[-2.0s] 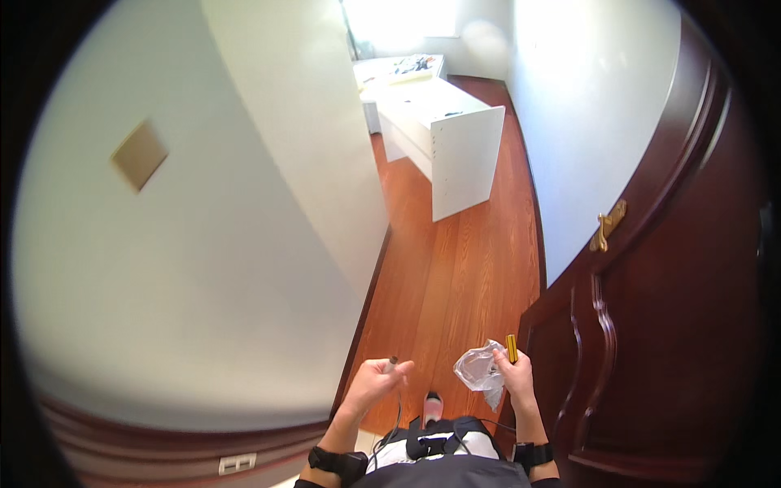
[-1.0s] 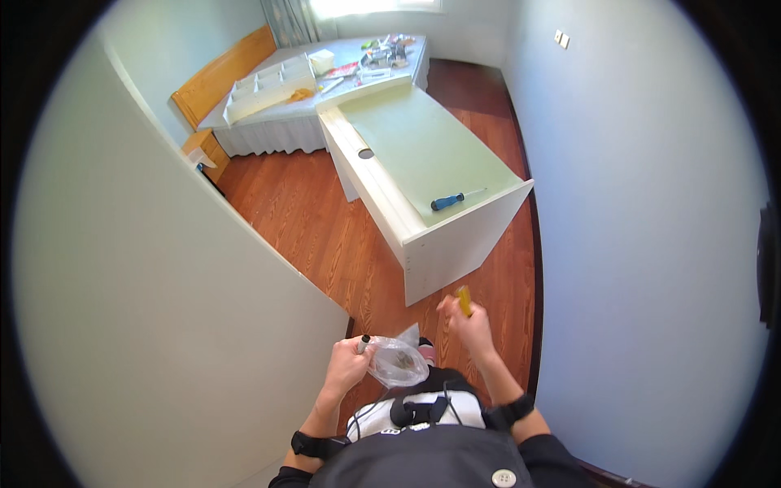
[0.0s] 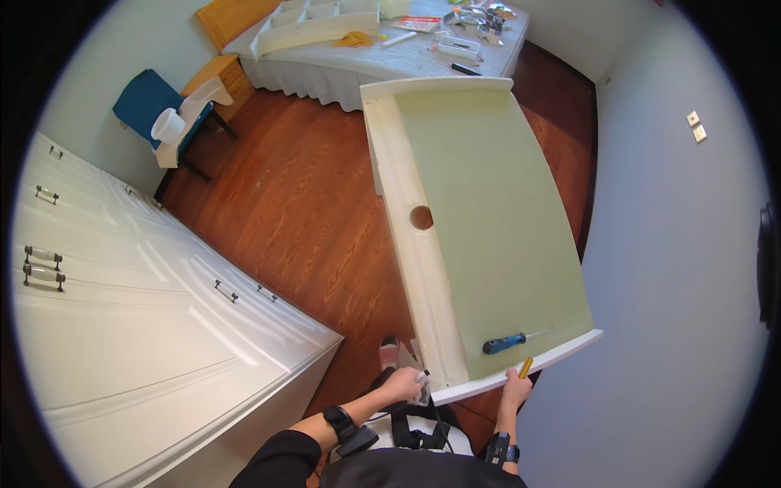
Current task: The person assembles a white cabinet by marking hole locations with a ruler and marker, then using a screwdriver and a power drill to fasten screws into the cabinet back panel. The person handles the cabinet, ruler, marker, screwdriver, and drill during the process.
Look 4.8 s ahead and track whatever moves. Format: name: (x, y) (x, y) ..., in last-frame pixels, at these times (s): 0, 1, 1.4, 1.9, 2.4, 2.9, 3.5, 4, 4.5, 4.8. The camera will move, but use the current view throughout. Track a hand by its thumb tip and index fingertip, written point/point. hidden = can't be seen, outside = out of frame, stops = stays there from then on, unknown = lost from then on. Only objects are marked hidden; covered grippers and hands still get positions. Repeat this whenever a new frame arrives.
clear plastic bag of screws: (417, 386) (318, 209) (298, 134) (327, 76) (392, 36) (403, 51) (401, 61) stops
yellow-handled screwdriver: (525, 371) (588, 292) (450, 97) (411, 53) (400, 48) (425, 69) (414, 72) stops
white marker pen: (422, 378) (287, 181) (272, 104) (318, 47) (384, 11) (389, 34) (392, 37) (382, 50) (407, 41) (420, 38)
black marker cap: hidden hidden hidden hidden hidden (383, 39) (389, 39) (395, 43) (401, 48) (405, 51)
left hand: (424, 384)/(421, 391) (293, 186)/(293, 195) (280, 105)/(281, 110) (324, 49)/(322, 53) (389, 12)/(388, 16) (397, 33)/(396, 35) (399, 46)/(400, 42) (384, 54)/(379, 55) (409, 47)/(406, 47) (421, 44)/(415, 44)
right hand: (509, 369)/(512, 378) (572, 286)/(574, 298) (429, 71)/(419, 69) (394, 32)/(400, 31) (393, 27)/(398, 29) (427, 50)/(423, 51) (417, 61)/(418, 62) (415, 54)/(418, 56) (406, 48)/(401, 50) (416, 43)/(409, 41)

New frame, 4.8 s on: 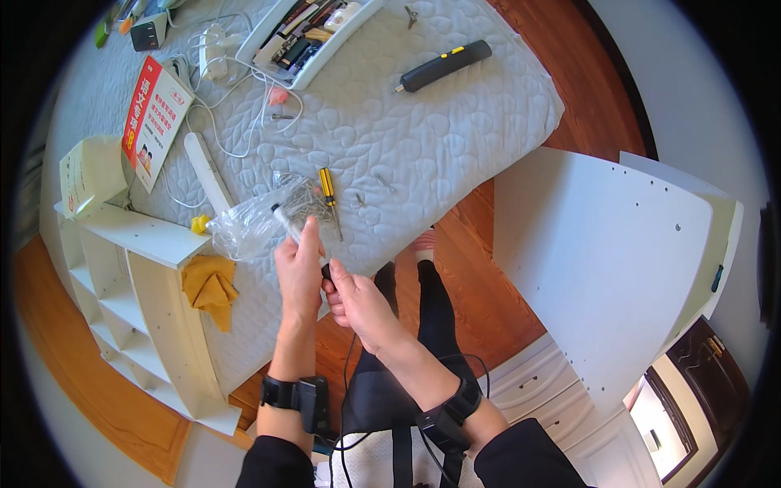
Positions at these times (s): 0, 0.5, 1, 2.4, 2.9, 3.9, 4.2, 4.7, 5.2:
white marker pen: (299, 237) (299, 245) (373, 258) (308, 346) (149, 310) (206, 275) (208, 260) (187, 274) (196, 266)
black marker cap: (327, 272) (362, 235) (338, 236) stops
left hand: (310, 220)/(318, 253) (278, 199)/(292, 233) (350, 210)/(369, 252) (337, 340)/(336, 325) (179, 307)/(177, 298) (241, 281)/(244, 269) (246, 266)/(248, 255) (231, 276)/(233, 262) (239, 267)/(238, 252)
right hand: (333, 258)/(326, 293) (376, 233)/(369, 241) (521, 293)/(509, 286) (654, 346)/(673, 331) (652, 335)/(676, 322) (245, 59)/(235, 48) (270, 74)/(265, 66) (275, 55)/(257, 47) (267, 49)/(259, 50)

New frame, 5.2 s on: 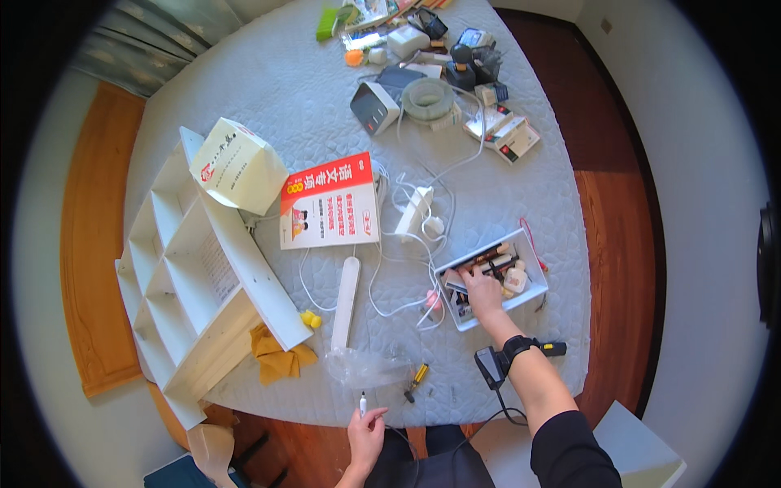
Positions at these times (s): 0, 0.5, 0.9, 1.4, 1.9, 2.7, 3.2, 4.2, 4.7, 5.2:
white marker pen: (362, 407) (418, 361) (433, 346) (484, 50) (513, 38) (436, 30) (459, 426) outside outside outside
black ruler: hidden hidden hidden hidden hidden (505, 62) (526, 426) outside outside outside
left hand: (381, 417)/(385, 409) (413, 375)/(415, 370) (421, 359)/(429, 355) (488, 69)/(490, 63) (516, 56)/(511, 50) (468, 44)/(463, 50) (478, 436)/(481, 436) outside outside outside
right hand: (470, 280)/(465, 273) (513, 243)/(512, 242) (530, 240)/(546, 236) (535, 234)/(554, 222) (536, 229)/(555, 218) (536, 237)/(554, 225) (532, 438)/(538, 423) outside outside outside

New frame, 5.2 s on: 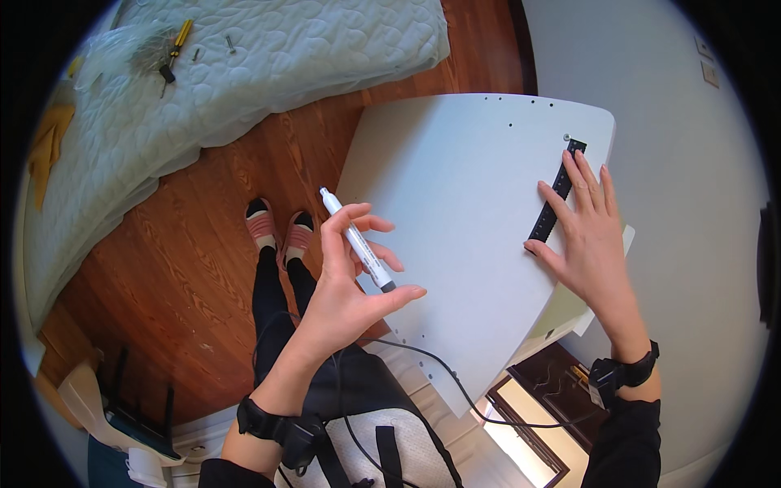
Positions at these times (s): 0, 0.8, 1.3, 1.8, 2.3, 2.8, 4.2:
white marker pen: (358, 240) (463, 206) (489, 193) (497, 181) (499, 178) (499, 177) hidden
left hand: (418, 298)/(369, 203) (496, 205)/(491, 189) (525, 196)/(518, 202) (532, 183)/(528, 192) stops
right hand: (542, 240)/(555, 184) (546, 242)/(555, 210) (553, 239)/(564, 160) (555, 239)/(567, 156) unknown

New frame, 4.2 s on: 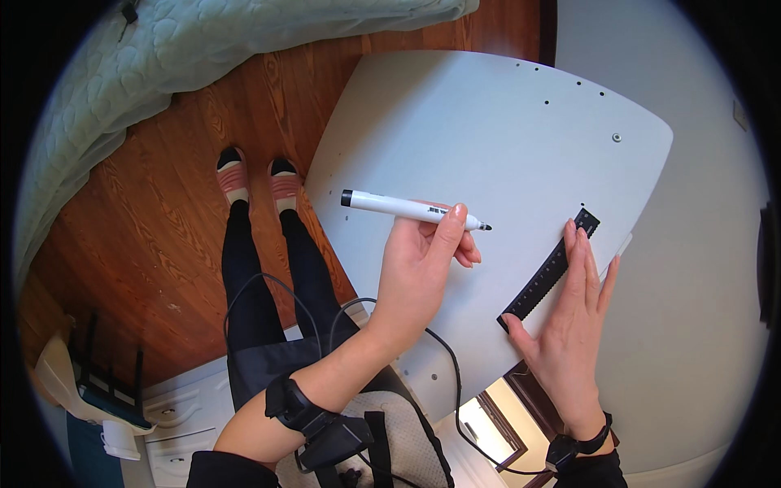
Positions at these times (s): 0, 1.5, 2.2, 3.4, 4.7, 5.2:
white marker pen: hidden (449, 260) (456, 268) (429, 287) (401, 348) (386, 340)
black ruler: hidden (545, 269) hidden (533, 299) (478, 360) (472, 361)

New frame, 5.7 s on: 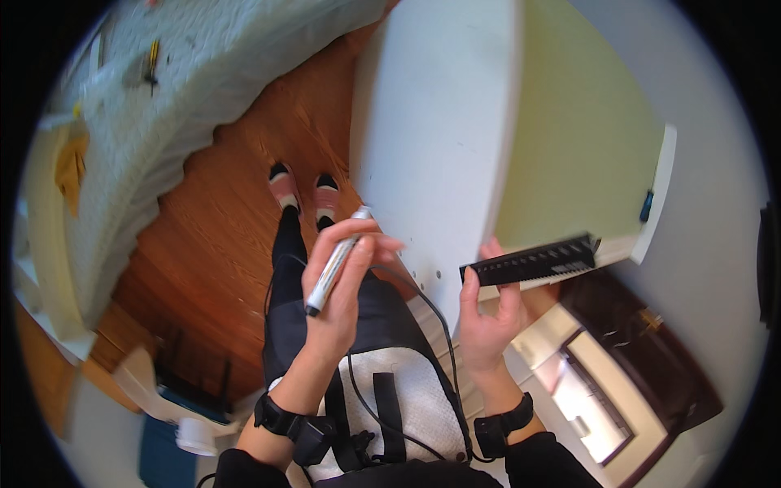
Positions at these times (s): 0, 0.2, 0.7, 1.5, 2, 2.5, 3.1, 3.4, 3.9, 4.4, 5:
white marker pen: (337, 262) (385, 282) (511, 357) (554, 371) (758, 217) hidden hidden (159, 8) outside (95, 61) (107, 45)
black marker cap: (150, 79) (150, 79) (150, 79) (150, 79) (150, 79) (150, 79) (150, 79) (150, 79) (147, 81) (144, 83) (143, 59)
black ruler: (530, 262) (591, 333) (488, 298) (478, 322) (478, 360) (473, 236) (223, 7) (193, 29) (180, 37) stops
left hand: (369, 246)/(373, 226) (418, 269)/(412, 239) (522, 343)/(539, 317) (553, 361)/(568, 361) unknown
right hand: (475, 277)/(500, 243) (572, 328)/(564, 314) (518, 339)/(512, 335) (514, 379)/(513, 369) (512, 408)/(494, 426) (543, 263)/(470, 258) outside (219, 38)/(248, 26) (179, 1)/outside (131, 64)/(133, 58) (129, 29)/(125, 26)

